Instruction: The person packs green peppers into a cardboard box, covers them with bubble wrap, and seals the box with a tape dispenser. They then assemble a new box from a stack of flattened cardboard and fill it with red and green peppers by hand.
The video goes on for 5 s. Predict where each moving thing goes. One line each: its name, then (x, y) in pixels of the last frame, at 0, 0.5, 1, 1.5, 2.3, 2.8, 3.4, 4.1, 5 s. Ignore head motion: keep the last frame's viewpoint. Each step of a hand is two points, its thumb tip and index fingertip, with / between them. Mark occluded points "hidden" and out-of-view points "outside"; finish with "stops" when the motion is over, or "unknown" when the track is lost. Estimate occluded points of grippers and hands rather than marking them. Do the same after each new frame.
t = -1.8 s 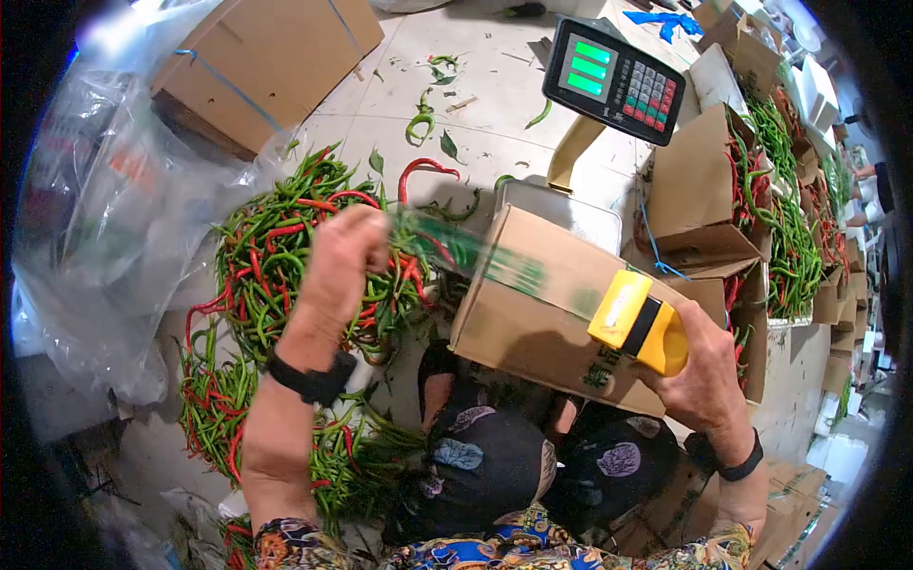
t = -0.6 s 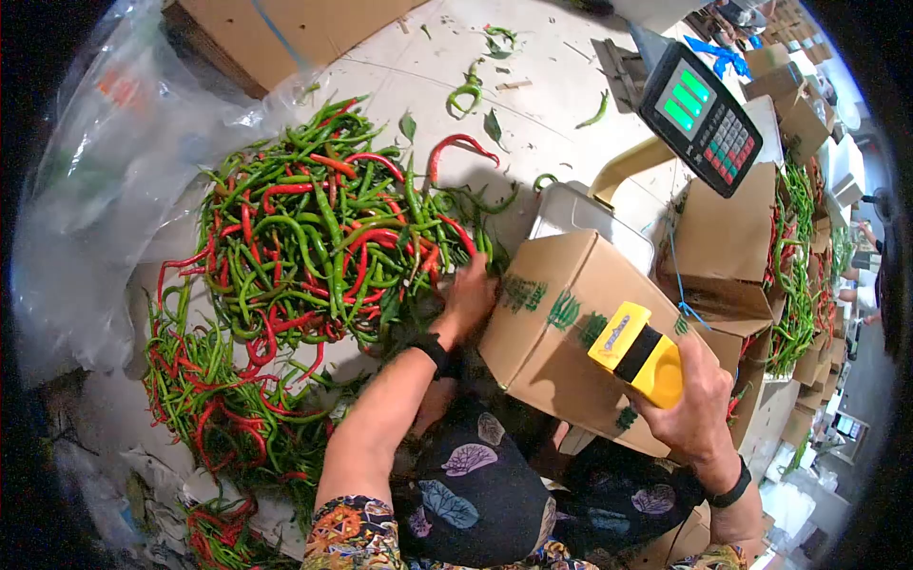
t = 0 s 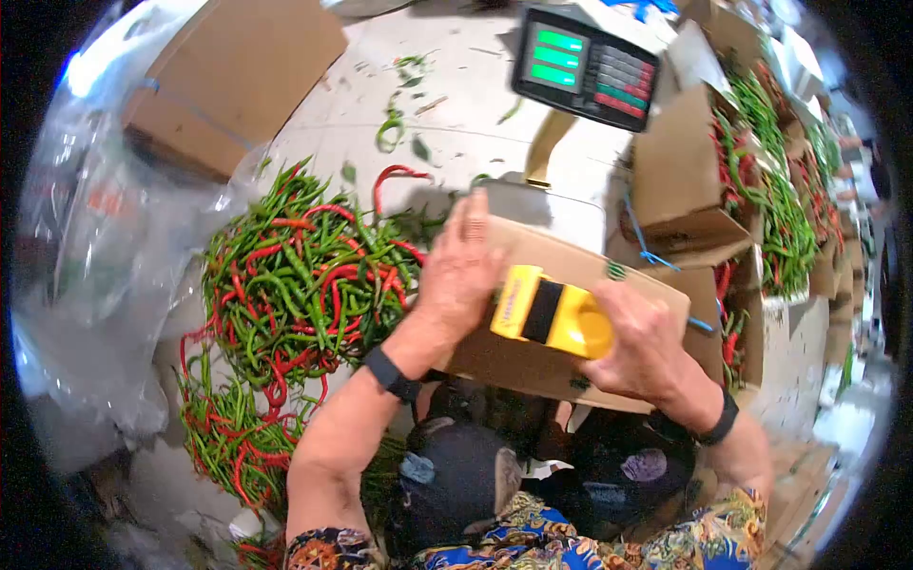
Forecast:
cardboard box with green-printed tape: (549, 321) (596, 328) (577, 322) (574, 318) (562, 321) (551, 318) (566, 318) (609, 316) hidden
yellow tape dispenser: (553, 313) (674, 358) (615, 370) (616, 384) (620, 357) (620, 355) (605, 361) (681, 422) (681, 422)
left hand: (502, 244)/(475, 193) (505, 245)/(480, 193) (479, 216)/(462, 170) (481, 208)/(462, 164) (446, 224)/(438, 180) (461, 211)/(454, 180) (479, 217)/(459, 176) (469, 214)/(481, 205) (789, 538)/(799, 501)
right hand: (582, 352)/(595, 299) (701, 382)/(723, 348) (643, 390)/(664, 361) (628, 392)/(646, 375) (610, 349)/(619, 336) (599, 340)/(607, 336) (630, 384)/(636, 371) (656, 342)/(622, 345) unknown

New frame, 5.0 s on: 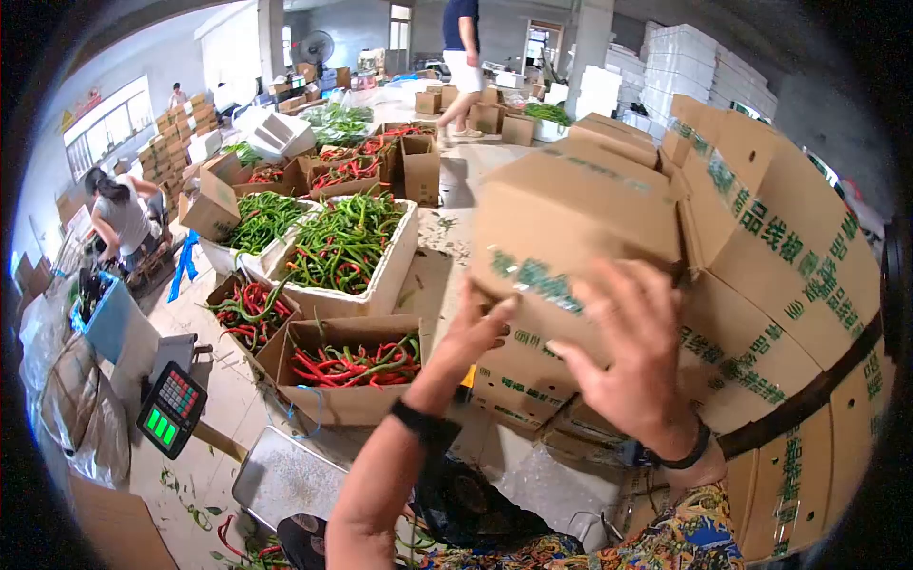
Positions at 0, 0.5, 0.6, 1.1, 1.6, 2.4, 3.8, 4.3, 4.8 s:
bundle of flattened cardboard boxes: (114, 527) (114, 527) (114, 527) (114, 527) (114, 527) (114, 527) (130, 562) (128, 554) (121, 528)
left hand: (509, 293)/(484, 276) (349, 404)/(358, 391) (283, 440)/(294, 429) outside outside outside unknown
right hand: (576, 336)/(590, 277) (540, 272)/(531, 237) (491, 312)/(483, 282) (383, 433)/(366, 420) (359, 439)/(338, 430) (310, 563)/(298, 558) (333, 564)/(333, 560) outside unknown

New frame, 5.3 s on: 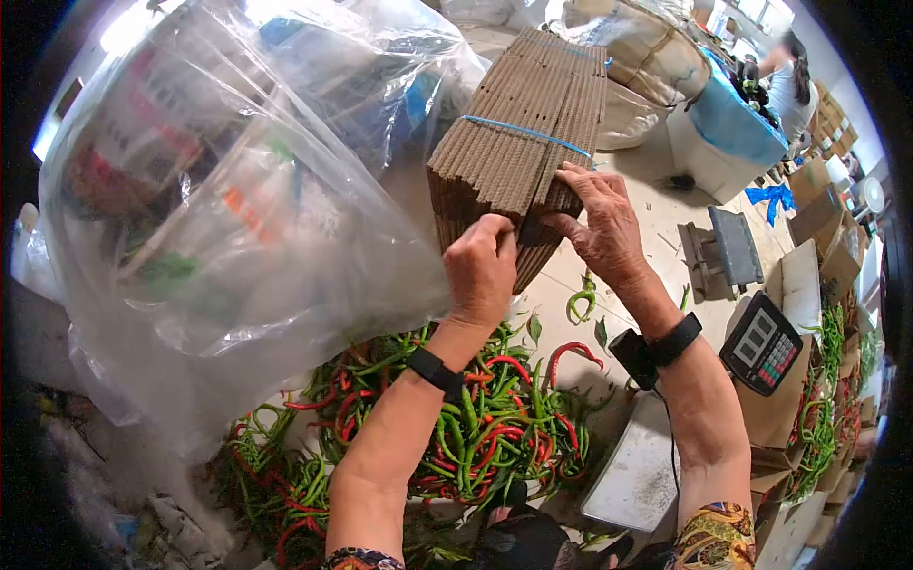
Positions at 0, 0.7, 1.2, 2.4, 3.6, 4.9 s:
bundle of flattened cardboard boxes: (521, 150) (532, 143) (542, 150) (544, 150) (533, 146) (563, 153)
blue plastic strap: (528, 133) (528, 133) (528, 133) (528, 133) (545, 129) (545, 138)
left hand: (508, 240)/(503, 223) (534, 244)/(544, 218) (541, 264)/(540, 241) (543, 218)/(550, 202) (625, 170)/(627, 143) (497, 165)/(489, 140)
right hand: (557, 216)/(565, 169) (577, 224)/(564, 182) (585, 234)/(579, 189) (592, 226)/(601, 189) (613, 185)/(611, 181) (566, 179)/(567, 168)

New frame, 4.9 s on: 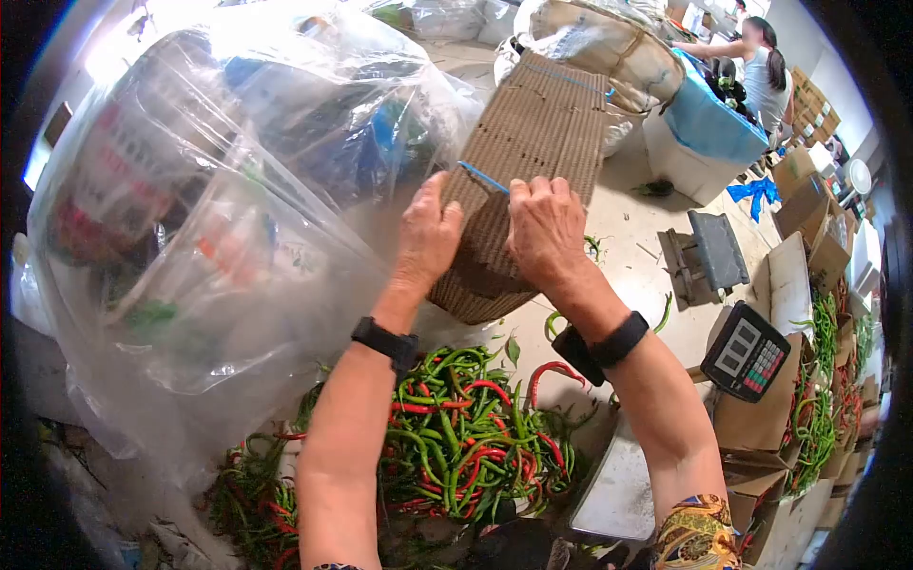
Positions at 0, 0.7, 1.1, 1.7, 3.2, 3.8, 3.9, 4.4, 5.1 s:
bundle of flattened cardboard boxes: (525, 178) (507, 177) (551, 193) (570, 188) (478, 179) (486, 167) (490, 164) (500, 160) (533, 197)
plain cardboard box: hidden hidden hidden hidden hidden hidden hidden (521, 178) (270, 302)
blue plastic strap: (488, 180) (576, 256) (542, 239) (557, 239) (452, 404) stops
left hand: (451, 203)/(443, 176) (487, 224)/(468, 181) (482, 224)/(496, 197) (532, 232)/(526, 223) (461, 252)/(476, 211) (484, 250)/(478, 220) (503, 250)/(500, 222) (494, 236)/(484, 222) unknown
right hand: (522, 211)/(523, 199) (480, 216)/(489, 217) (597, 276)/(603, 228) (557, 269)/(578, 224) (493, 256)/(523, 180) (520, 252)/(522, 196) (522, 248)/(526, 194) (522, 248)/(528, 195) (462, 338)/(471, 277)

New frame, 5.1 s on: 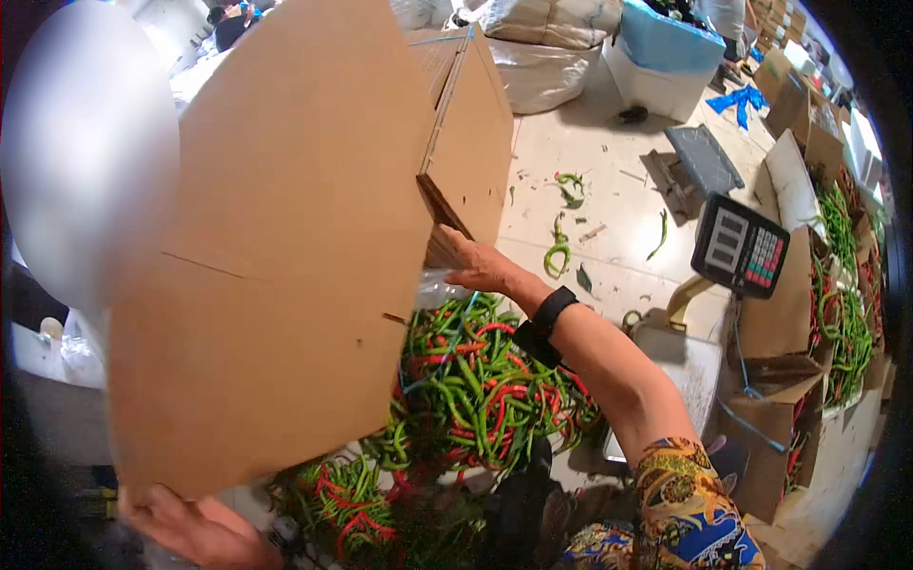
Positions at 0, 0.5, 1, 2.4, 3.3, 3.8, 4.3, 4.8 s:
plain cardboard box: (271, 256) (269, 565) (740, 531) (757, 480) (738, 466) (747, 465) (751, 469) (732, 463)
right hand: (449, 278)/(445, 225) (636, 414)/(750, 356) (763, 543)/(778, 531) (810, 480)/(807, 476) (727, 450)/(726, 435) (723, 432)/(724, 409) (804, 446)/(810, 431) (753, 488)/(775, 445)

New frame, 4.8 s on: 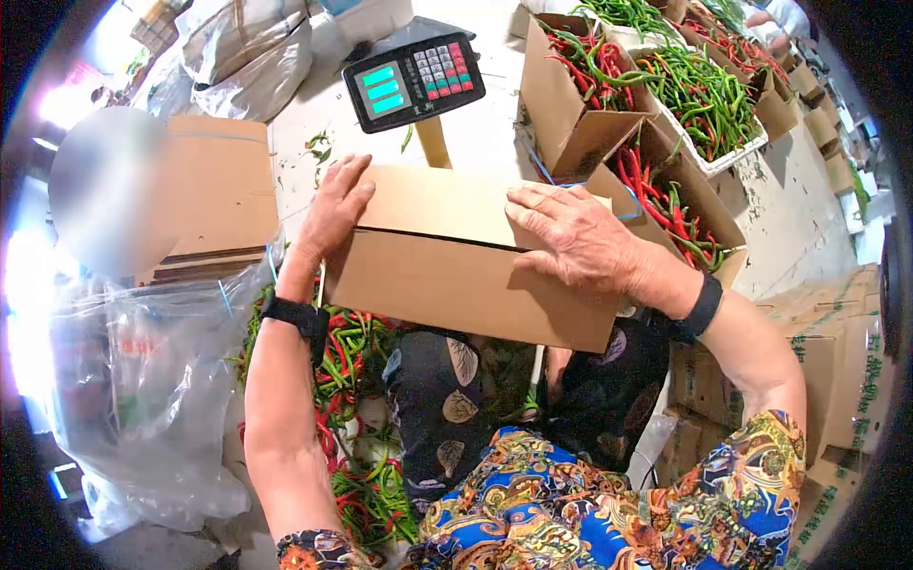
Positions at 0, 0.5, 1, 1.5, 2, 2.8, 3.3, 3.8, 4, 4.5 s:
yellow tape dispenser: hidden hidden (704, 314) (704, 314) (728, 308) (777, 293) (739, 225) (530, 197) (530, 204) (480, 222)
plain cardboard box: (471, 256) (475, 256) (454, 261) (454, 264) (446, 277) (456, 265) (478, 255) (483, 245) (471, 247) (471, 247)
left hand: (368, 185)/(361, 155) (369, 189)/(369, 169) (370, 183)/(365, 176) (376, 168)/(363, 162) (364, 171)/(354, 167) (378, 167)/(370, 162) (380, 186)/(362, 168) (355, 171)/(341, 153) (382, 188)/(428, 191) (412, 204)/(427, 205)
right hand: (521, 267)/(517, 202) (579, 194)/(588, 175) (665, 242)/(652, 238) (674, 371)/(676, 369) (710, 308)/(702, 308) (775, 307)/(786, 300) (749, 274)/(738, 204) (529, 246)/(533, 166) (523, 258)/(528, 177) (506, 266)/(508, 184)

